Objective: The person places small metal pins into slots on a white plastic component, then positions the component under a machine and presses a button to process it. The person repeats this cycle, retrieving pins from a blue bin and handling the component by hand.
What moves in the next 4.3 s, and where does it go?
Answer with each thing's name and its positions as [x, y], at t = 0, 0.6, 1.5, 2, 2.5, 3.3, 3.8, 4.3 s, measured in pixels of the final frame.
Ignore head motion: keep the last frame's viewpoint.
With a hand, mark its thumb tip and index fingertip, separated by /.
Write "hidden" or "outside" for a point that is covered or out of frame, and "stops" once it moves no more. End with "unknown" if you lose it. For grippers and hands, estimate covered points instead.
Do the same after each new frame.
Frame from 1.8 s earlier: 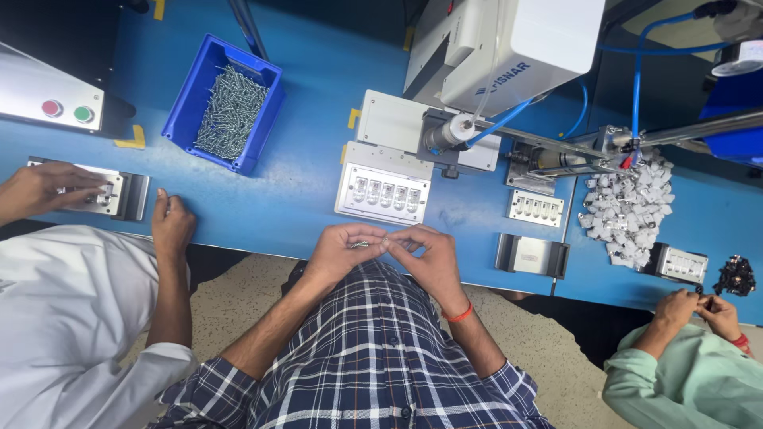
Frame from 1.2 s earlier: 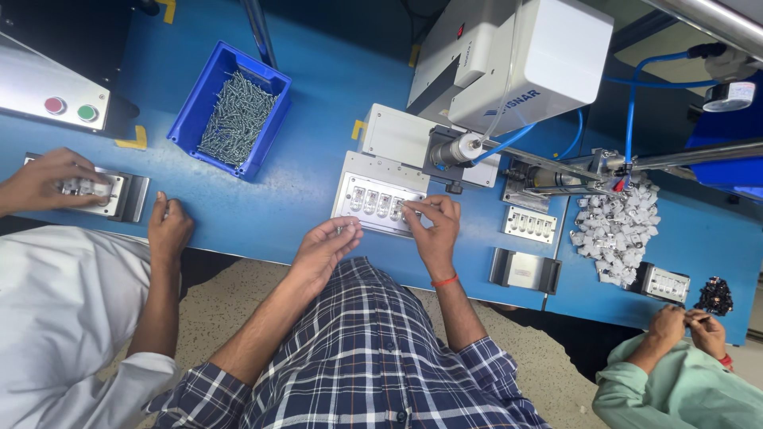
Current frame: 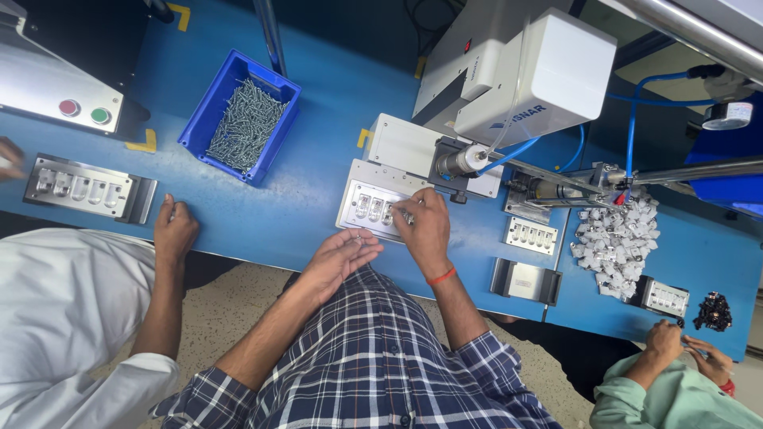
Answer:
white five-slot fixture plate: [377, 210] [377, 210] [377, 210] [377, 210] [377, 210] [377, 210] [378, 208] [278, 149]
bunch of small metal pins: [356, 242] [373, 241] [364, 240] [349, 230] hidden hidden hidden hidden
left hand: [359, 239]/[372, 236] [372, 247]/[376, 232] [360, 245]/[365, 237] [348, 227]/[356, 224] [325, 236]/[333, 230] [319, 249]/[326, 239] [302, 250]/[309, 246] [271, 274]/[279, 264]
right hand: [394, 213]/[396, 206] [378, 244]/[378, 234] [368, 242]/[362, 229] [371, 234]/[370, 226] [368, 204]/[370, 199] [368, 205]/[367, 199] [379, 243]/[384, 190] [280, 181]/[287, 133]

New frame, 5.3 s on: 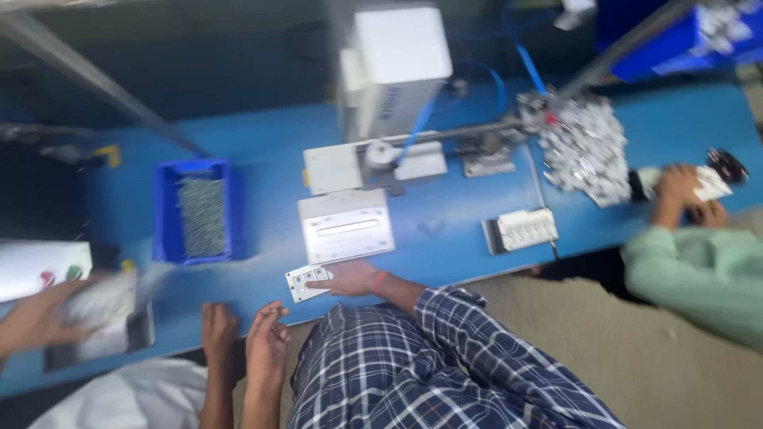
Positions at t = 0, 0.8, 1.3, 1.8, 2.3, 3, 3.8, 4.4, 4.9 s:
white five-slot fixture plate: [310, 281] [517, 193] stops
white five-slot fixture plate: [527, 229] [527, 229] [402, 239] [343, 233] [355, 231] stops
left hand: [274, 313]/[278, 305] [305, 280]/[309, 274] [313, 264]/[302, 257] [317, 255]/[318, 251] [312, 276]/[317, 277] [289, 293]/[289, 287] [198, 208]/[195, 212] [192, 215]/[200, 200] [191, 214]/[204, 206]
right hand: [330, 294]/[307, 281] [522, 252]/[510, 211] [416, 256]/[402, 219] [350, 256]/[328, 214] [420, 179]/[420, 161] [424, 165]/[420, 155] [392, 282]/[404, 235] stops

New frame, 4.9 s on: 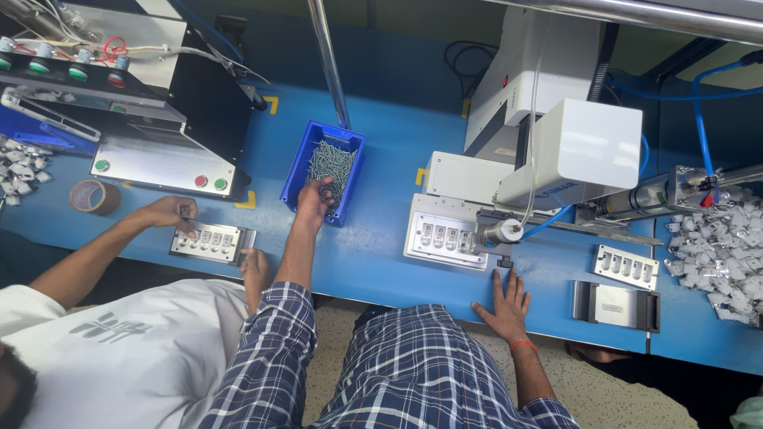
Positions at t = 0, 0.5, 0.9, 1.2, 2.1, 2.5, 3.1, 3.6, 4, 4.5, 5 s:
bunch of small metal pins: [325, 191] [315, 179] [324, 191] [324, 195] [320, 195] [313, 190] [326, 208] [474, 288] [468, 276] [453, 276] [459, 275]
left hand: [323, 172]/[334, 169] [313, 168]/[329, 164] [328, 183]/[331, 179] [332, 187]/[330, 185] [326, 188]/[326, 187] [316, 176]/[319, 177] [327, 197]/[332, 197] [476, 294]/[475, 297] [478, 281]/[480, 282] [464, 281]/[465, 285] [464, 279]/[471, 277]
right hand: [465, 301]/[493, 261] [464, 301]/[494, 260] [465, 301]/[494, 261] [465, 301]/[494, 262] [466, 302]/[495, 263] [467, 302]/[496, 264] [478, 310]/[493, 277] [488, 299]/[487, 285] [513, 291]/[512, 287] [528, 250]/[531, 249] [520, 249]/[532, 246]

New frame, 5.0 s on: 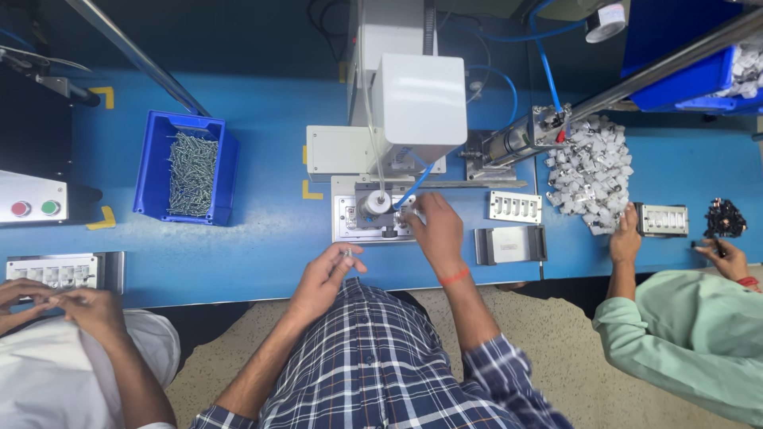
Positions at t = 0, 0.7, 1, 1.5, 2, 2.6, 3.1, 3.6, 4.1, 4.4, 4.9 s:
bunch of small metal pins: [347, 255] [344, 245] [343, 251] [345, 255] [369, 255] [338, 255] [346, 261] hidden hidden hidden hidden
left hand: [351, 259]/[361, 254] [351, 247]/[356, 244] [344, 252]/[354, 251] [346, 258]/[354, 253] [374, 257]/[381, 258] [340, 255]/[351, 253] [346, 262]/[355, 268] [303, 266]/[306, 252] [294, 264]/[289, 244] [303, 267]/[299, 251] [309, 256]/[303, 235]
right hand: [403, 215]/[415, 210] [399, 241]/[401, 234] [406, 219]/[408, 213] [407, 213]/[407, 208] [383, 260]/[381, 250] [394, 218]/[399, 212] [353, 266]/[349, 252] [327, 219]/[326, 212] [326, 217]/[325, 210] [326, 218]/[325, 210] [312, 257]/[305, 246]

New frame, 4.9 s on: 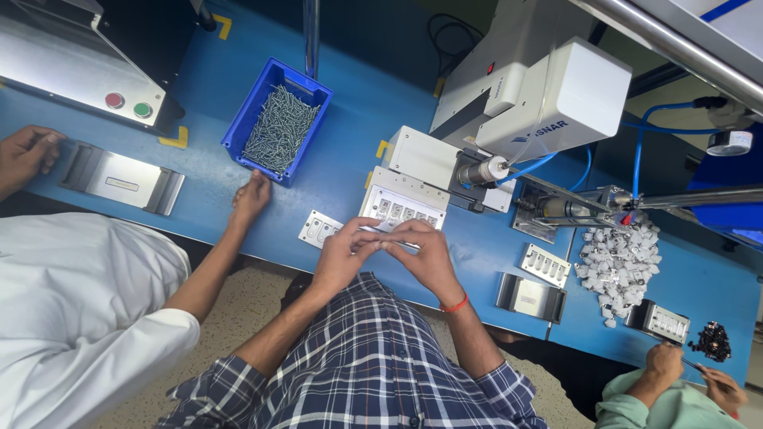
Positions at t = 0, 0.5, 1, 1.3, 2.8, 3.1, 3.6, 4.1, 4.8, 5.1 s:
white five-slot fixture plate: [322, 231] [322, 231] [322, 231] [322, 231] [342, 239] [446, 252] [486, 253] stops
white five-slot fixture plate: [403, 214] [403, 214] [403, 214] [399, 215] [114, 175] stops
left hand: [378, 245]/[377, 224] [368, 229]/[364, 207] [355, 238]/[357, 226] [359, 247]/[362, 237] [314, 215]/[310, 212] [324, 248]/[324, 243] [286, 151]/[283, 147] [301, 147]/[304, 135] [287, 131]/[281, 121] [289, 121]/[288, 121]
right hand: [386, 248]/[383, 236] [393, 216]/[395, 208] [385, 214]/[400, 197] [401, 244]/[405, 197] [355, 266]/[353, 235] [466, 263]/[459, 245] [420, 287]/[453, 260] [412, 284]/[448, 255] stops

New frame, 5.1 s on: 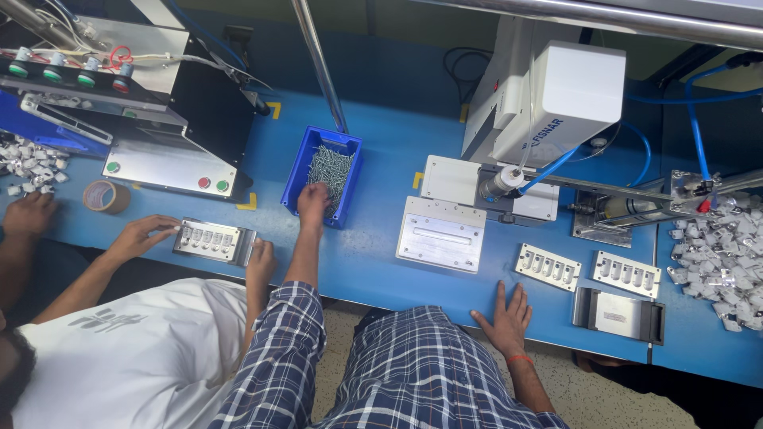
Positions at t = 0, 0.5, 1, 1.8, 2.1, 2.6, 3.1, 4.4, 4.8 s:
white five-slot fixture plate: outside outside outside [612, 314] [530, 286] [438, 240] stops
bunch of small metal pins: [318, 191] [322, 189] [320, 193] [369, 280] [372, 294] [383, 301] [379, 293] [428, 288] [432, 281]
left hand: [326, 172]/[327, 172] [328, 171]/[326, 164] [310, 164]/[311, 163] [365, 264]/[372, 260] [368, 279]/[374, 278] [380, 285]/[382, 288] [377, 279]/[381, 280] [429, 276]/[428, 279] [434, 273]/[435, 277]
right hand: [466, 307]/[500, 274] [466, 307]/[501, 274] [465, 317]/[497, 278] [616, 327]/[613, 289] [528, 309]/[534, 261] [434, 259]/[427, 216] [510, 234]/[517, 227] [445, 290]/[449, 277] [442, 284]/[446, 278]

